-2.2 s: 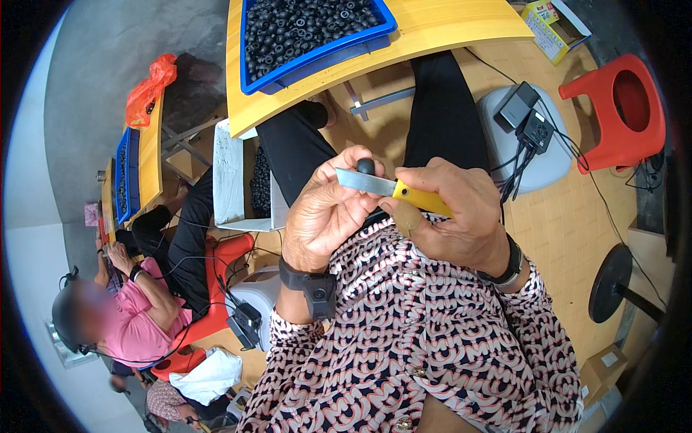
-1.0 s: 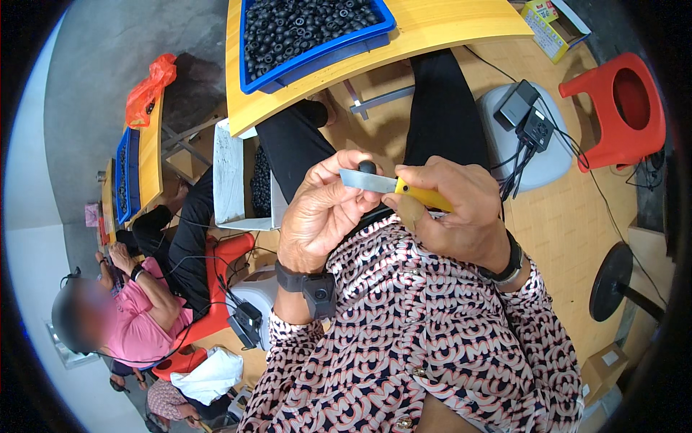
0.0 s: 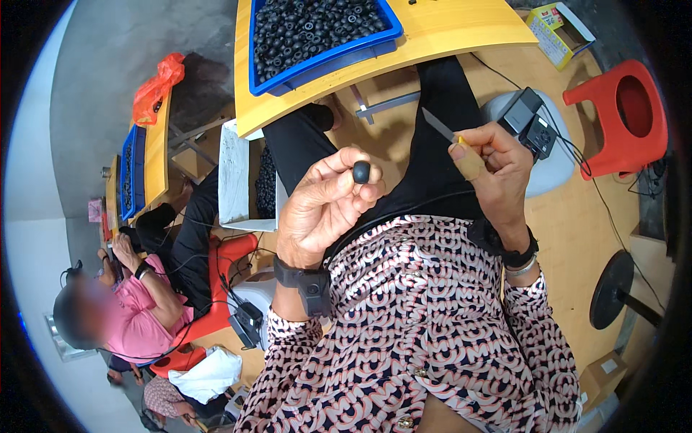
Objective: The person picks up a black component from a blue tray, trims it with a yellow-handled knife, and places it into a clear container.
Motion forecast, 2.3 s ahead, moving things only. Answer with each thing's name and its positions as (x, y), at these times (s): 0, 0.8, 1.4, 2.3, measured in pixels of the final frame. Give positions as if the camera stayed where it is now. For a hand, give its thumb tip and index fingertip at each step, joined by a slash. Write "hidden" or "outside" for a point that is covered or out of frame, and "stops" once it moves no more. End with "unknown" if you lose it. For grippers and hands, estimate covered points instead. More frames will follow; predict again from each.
yellow-handled knife: (460, 141) (416, 172) (416, 152) (405, 163)
small round black component: (361, 172) (391, 181) (383, 180) (236, 175)
left hand: (344, 178)/(361, 158) (375, 185)/(387, 163) (365, 181)/(385, 160) (230, 182)/(234, 176)
right hand: (455, 147)/(461, 141) (396, 198)/(405, 170) (397, 168)/(405, 178) (386, 177)/(402, 157)

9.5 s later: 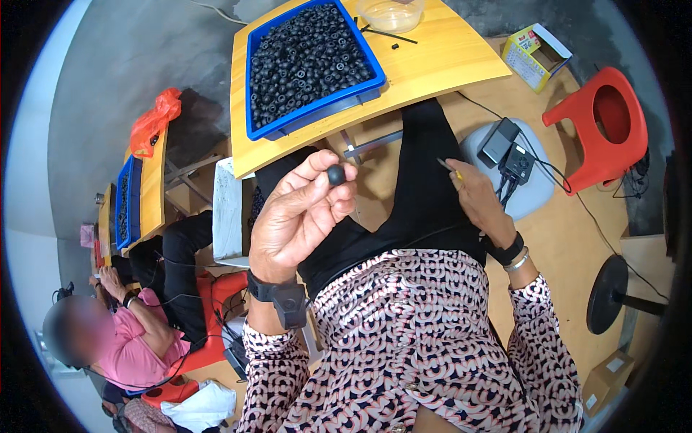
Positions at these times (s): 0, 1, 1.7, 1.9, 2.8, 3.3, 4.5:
yellow-handled knife: (458, 175) (442, 205) (373, 210) (371, 209) (368, 209) (367, 210) (412, 170)
small round black component: (336, 174) (336, 185) (342, 186) (342, 187) (342, 191) (341, 193) (355, 228)
left hand: (318, 179)/(331, 158) (319, 191)/(331, 165) (318, 200)/(339, 164) (317, 199)/(341, 166) (317, 205)/(342, 174) (318, 204)/(343, 175) (331, 219)/(352, 207)
right hand: (460, 179)/(455, 163) (435, 212)/(446, 190) (364, 223)/(381, 196) (368, 220)/(380, 199) (367, 221)/(378, 199) (366, 220)/(378, 202) (402, 190)/(415, 172)

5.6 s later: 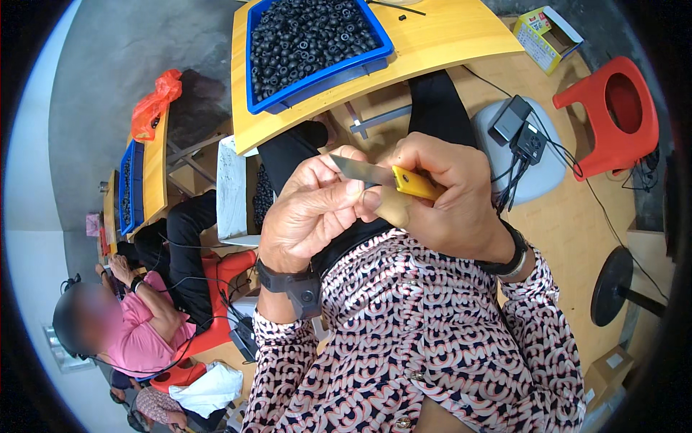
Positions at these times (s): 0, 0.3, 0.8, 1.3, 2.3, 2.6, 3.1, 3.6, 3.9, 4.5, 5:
yellow-handled knife: (397, 179) (401, 156) (395, 152) (395, 155) (451, 133) (450, 143) (447, 142) (445, 142) (450, 145) (391, 186) (384, 184)
small round black component: (369, 185) (370, 189) (366, 189) (330, 180) hidden hidden hidden hidden hidden hidden hidden
small round black component: hidden hidden hidden hidden hidden hidden hidden (286, 83) (321, 126) (356, 158) (358, 165)
left hand: (352, 180)/(362, 168) (353, 177)/(364, 166) (346, 178)/(363, 168) (312, 181)/(324, 167) (221, 130)/(222, 121) (268, 76)/(270, 73) (284, 74)/(279, 71) (281, 86)/(285, 75) (309, 133)/(322, 108) (340, 166)/(359, 140) (341, 176)/(364, 146)
right hand: (371, 201)/(388, 182) (376, 178)/(399, 181) (369, 173)/(394, 181) (376, 177)/(388, 171) (449, 141)/(451, 136) (445, 146)/(451, 147) (441, 148)/(447, 149) (437, 150)/(444, 147) (437, 155)/(449, 141) (383, 200)/(401, 173) (381, 199)/(397, 170)

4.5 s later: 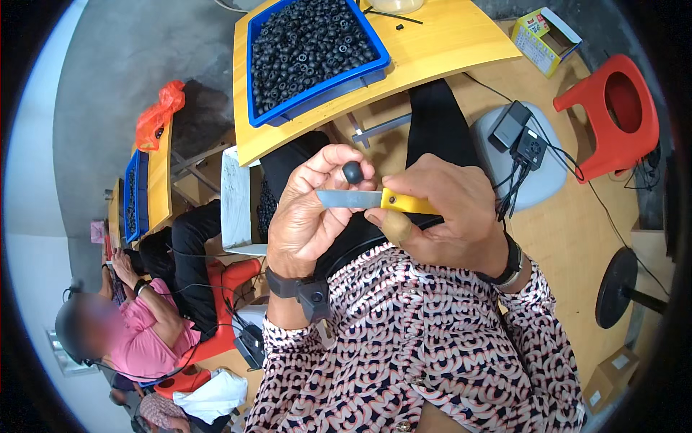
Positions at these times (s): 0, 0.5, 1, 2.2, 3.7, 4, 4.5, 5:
yellow-handled knife: (387, 199) (381, 197) (380, 197) (383, 197) (396, 184) (403, 173) (419, 162) (391, 212)
small round black component: (353, 172) (355, 179) (354, 181) (359, 184) (370, 195) (376, 198) (362, 190) (361, 190)
left hand: (337, 180)/(356, 153) (338, 190)/(361, 159) (335, 191)/(362, 162) (336, 193)/(363, 163) (357, 192)/(360, 174) (365, 195)/(367, 174) (348, 186)/(363, 172) (341, 188)/(362, 173)
right hand: (380, 213)/(396, 186) (378, 211)/(392, 183) (378, 209)/(392, 184) (383, 212)/(394, 188) (374, 213)/(384, 185) (383, 196)/(398, 192) (407, 178)/(417, 162) (382, 226)/(401, 197)

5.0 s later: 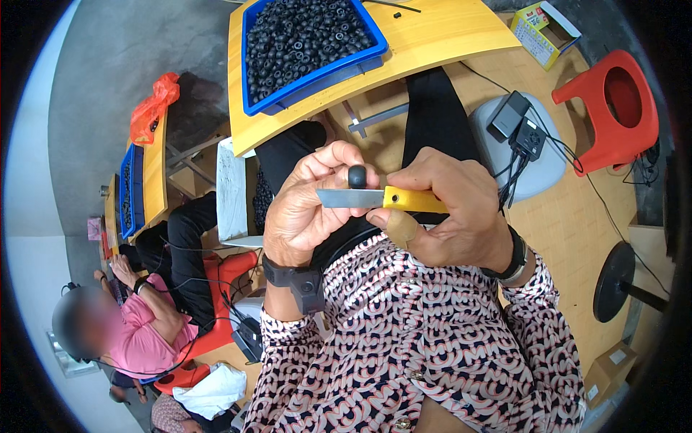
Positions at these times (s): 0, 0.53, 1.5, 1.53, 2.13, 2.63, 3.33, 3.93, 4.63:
yellow-handled knife: (388, 198) (384, 195) (387, 189) (389, 183) (426, 150) (401, 170) (439, 131) (435, 141) (426, 145)
small round black component: (357, 176) (356, 179) (358, 177) (357, 177) (350, 184) (369, 198) hidden hidden hidden
left hand: (336, 174)/(358, 159) (328, 186)/(356, 161) (338, 185)/(355, 165) (340, 185)/(355, 166) (338, 178)/(348, 163) (353, 196)/(362, 170) (200, 178)/(199, 172) (302, 69)/(301, 68) (277, 123)/(292, 98)
right hand: (379, 213)/(399, 182) (378, 210)/(398, 187) (385, 197)/(404, 183) (386, 194)/(405, 180) (401, 174)/(409, 143) (375, 184)/(390, 184) (415, 142)/(427, 140) (416, 152)/(427, 144) (409, 155)/(419, 145)

